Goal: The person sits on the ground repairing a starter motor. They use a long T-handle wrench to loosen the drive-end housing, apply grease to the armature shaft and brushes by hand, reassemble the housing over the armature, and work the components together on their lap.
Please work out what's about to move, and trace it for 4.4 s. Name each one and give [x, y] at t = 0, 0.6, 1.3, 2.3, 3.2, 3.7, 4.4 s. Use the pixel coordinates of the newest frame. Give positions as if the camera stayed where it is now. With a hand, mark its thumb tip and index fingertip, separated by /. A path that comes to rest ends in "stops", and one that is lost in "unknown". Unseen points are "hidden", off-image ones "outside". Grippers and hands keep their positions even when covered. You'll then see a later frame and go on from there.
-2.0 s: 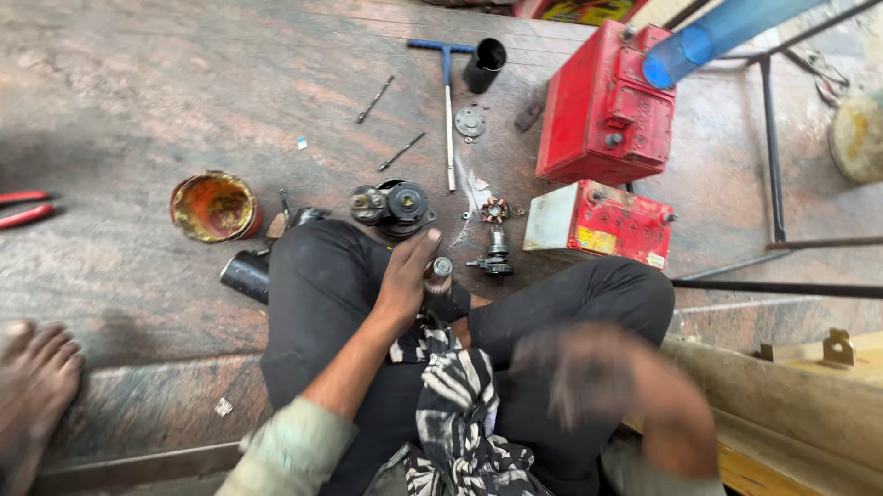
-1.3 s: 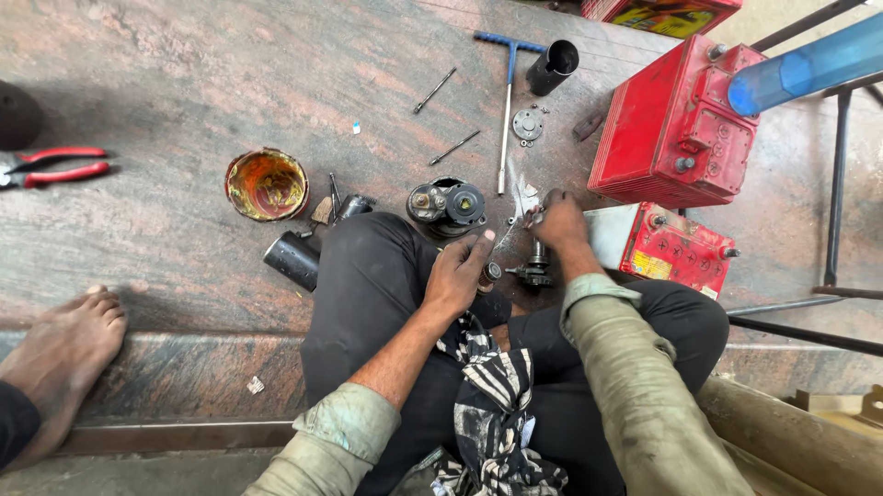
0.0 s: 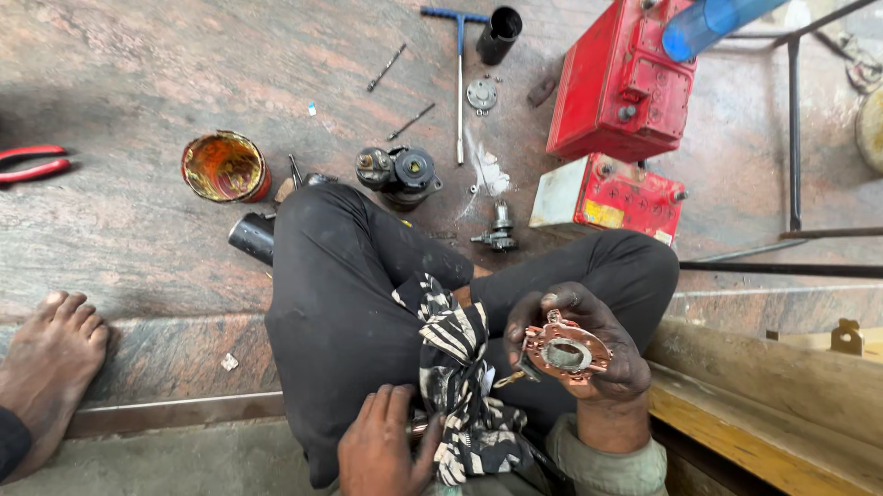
starter motor armature: [417, 428] [402, 449] stops
black and white patterned rag: [459, 379] [465, 384] [465, 361] [461, 370] [411, 342] stops
copper brush holder ring: [566, 351] [577, 362] [477, 330] [483, 312] [561, 364] [598, 345] [590, 351]
small metal socket: [564, 354] [573, 368] hidden hidden hidden [598, 346] [590, 353]
left hand: [437, 414]/[410, 388] [462, 334]/[452, 319] [472, 328]/[462, 304] [462, 319]/[468, 288] [357, 363]/[320, 340] [345, 379]/[302, 335] [291, 364]/[274, 344]
right hand: [605, 371]/[550, 301] [623, 378]/[564, 313] [484, 334]/[471, 313] [487, 327]/[491, 284] [569, 387]/[635, 311] [603, 364]/[625, 313] [559, 413]/[595, 406]

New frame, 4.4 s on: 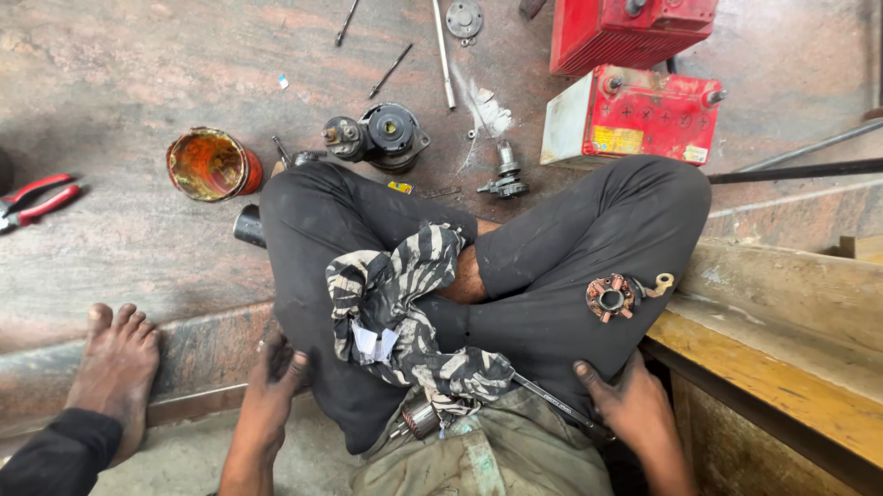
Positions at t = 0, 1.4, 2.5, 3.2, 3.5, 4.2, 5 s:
starter motor armature: [421, 419] [408, 423] [508, 287] [510, 294] [503, 295] [492, 285] [500, 268]
copper brush holder ring: [611, 298] [611, 321] [569, 282] [553, 290] [534, 295] [515, 282] [522, 268]
small metal socket: [611, 299] [617, 323] hidden hidden [546, 296] [528, 282] [549, 312]
left hand: [304, 351]/[291, 331] [419, 453]/[404, 398] [523, 300]/[514, 264] [523, 311]/[517, 268] [518, 310]/[512, 271] [509, 302]/[505, 241] [517, 294]/[496, 232]
right hand: [578, 366]/[621, 353] [608, 345]/[612, 290] [580, 309]/[583, 249] [557, 317]/[550, 268] [542, 318]/[531, 272] [532, 298]/[520, 255] [562, 330]/[550, 298]

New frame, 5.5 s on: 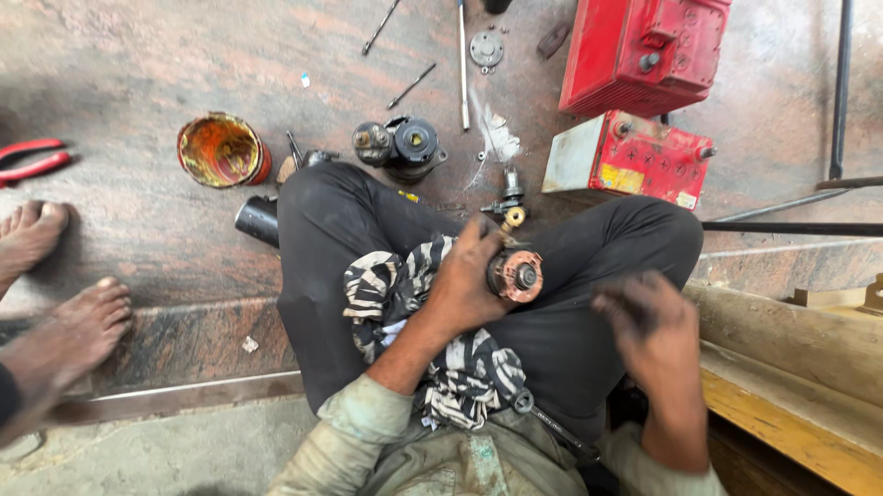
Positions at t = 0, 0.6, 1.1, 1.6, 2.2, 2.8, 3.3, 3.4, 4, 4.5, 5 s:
starter motor armature: [504, 273] [473, 228] [470, 233] [469, 234] [473, 252] [411, 440] stops
black and white patterned rag: [421, 324] [421, 324] [421, 324] [421, 324] [421, 324] [421, 324] [478, 308] [477, 308] [463, 302] [466, 286] [480, 283]
copper brush holder ring: [521, 276] [492, 222] [486, 229] [484, 234] [489, 253] [431, 428] [433, 424] stops
round metal end cap: [486, 50] [474, 29] [460, 14] [560, 215] [572, 333] [503, 361] [551, 299] [542, 291] [540, 281] [579, 281] [616, 226]
left hand: [518, 290]/[510, 233] [487, 226]/[466, 186] [473, 221]/[447, 191] [492, 246]/[463, 219] [494, 272]/[479, 233] [432, 460]/[403, 418] [413, 460]/[400, 399] [420, 425]/[412, 363] [477, 280]/[467, 269] [420, 244]/[437, 233] [470, 260]/[475, 215]
right hand: [601, 308]/[599, 297] [472, 54]/[488, 24] [479, 24]/[474, 12] [636, 207]/[538, 182] [616, 335]/[548, 294] [493, 377]/[492, 342] [556, 291]/[543, 255] [541, 288]/[532, 250] [526, 282]/[528, 248] [541, 278]/[549, 252] [610, 217]/[596, 188]

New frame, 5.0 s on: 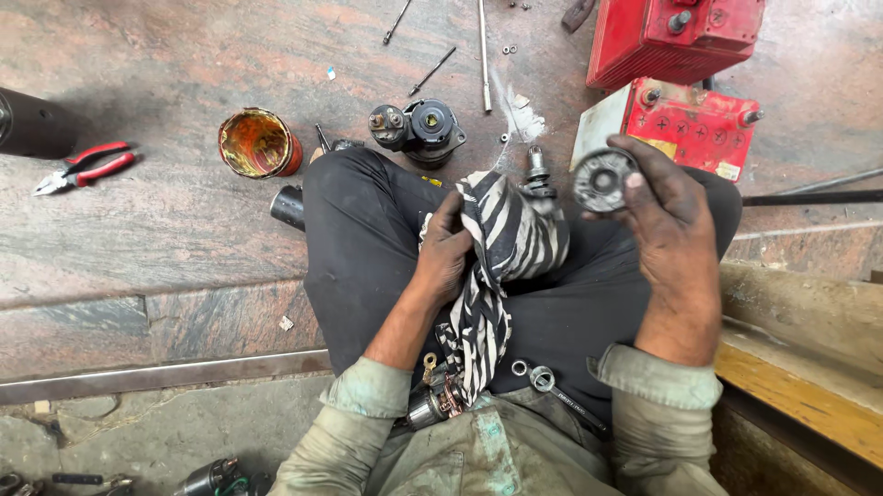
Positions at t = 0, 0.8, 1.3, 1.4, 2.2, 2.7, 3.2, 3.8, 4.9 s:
black and white patterned rag: [497, 262] [477, 287] [472, 293] [472, 294] [470, 283] [469, 288] [471, 295] [462, 309] [455, 290]
round metal end cap: [604, 180] [491, 204] [474, 203] [472, 206] [491, 189] [495, 190] [496, 204] [505, 224] [499, 213]
left hand: [480, 235]/[484, 190] [497, 221]/[486, 203] [469, 213]/[462, 198] [466, 214]/[460, 196] [442, 198]/[450, 183] [492, 212]/[485, 194] [490, 220]/[491, 201] [486, 248]/[500, 232] [473, 210]/[473, 197]
right hand: [617, 181]/[603, 153] [503, 206]/[489, 186] [486, 213]/[475, 194] [484, 216]/[474, 195] [513, 190]/[505, 178] [507, 195]/[501, 184] [508, 214]/[490, 176] [512, 199]/[496, 218] [500, 222]/[491, 208]

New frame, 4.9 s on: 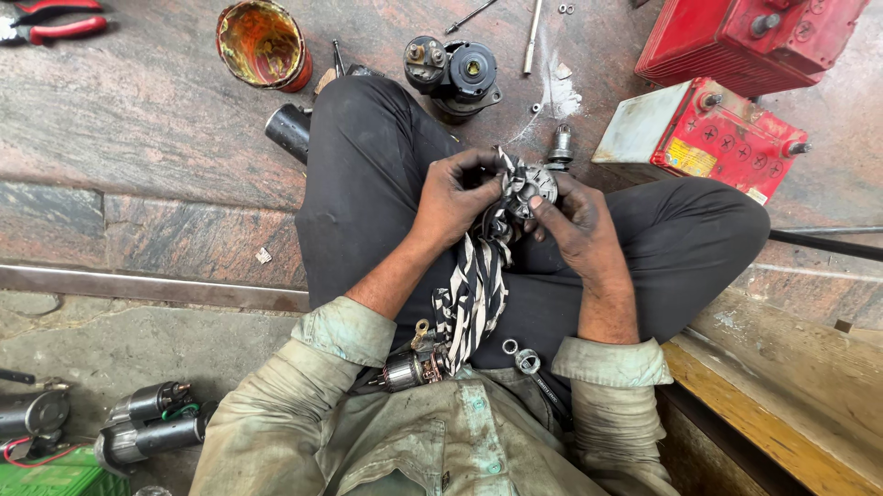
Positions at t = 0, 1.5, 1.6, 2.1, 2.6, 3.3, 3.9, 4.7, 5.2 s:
starter motor armature: [403, 372] [403, 372] [412, 374] [405, 370] [384, 332] [501, 248] [513, 259] [504, 262] [505, 271]
black and white patterned rag: [479, 269] [509, 292] stops
copper brush holder ring: [432, 364] [432, 364] [435, 371] [427, 366] [396, 325] [525, 247] [533, 257] [520, 261] [517, 273]
round metal end cap: [533, 192] [596, 204] [599, 212] [622, 263] [614, 337] [593, 271] [552, 253] [535, 256] hidden
left hand: [503, 182]/[507, 167] [404, 360]/[401, 332] [415, 392]/[412, 347] [425, 400]/[410, 354] [388, 379]/[421, 325] [533, 274]/[532, 205] [527, 279]/[541, 218] [542, 295]/[540, 222] [537, 301]/[534, 232]
right hand: [532, 202]/[524, 184] [624, 215]/[589, 189] [621, 227]/[586, 195] [647, 277]/[620, 225] [653, 350]/[608, 307] [633, 288]/[593, 233] [567, 252]/[550, 232] [538, 254]/[541, 245] [556, 180]/[534, 151]

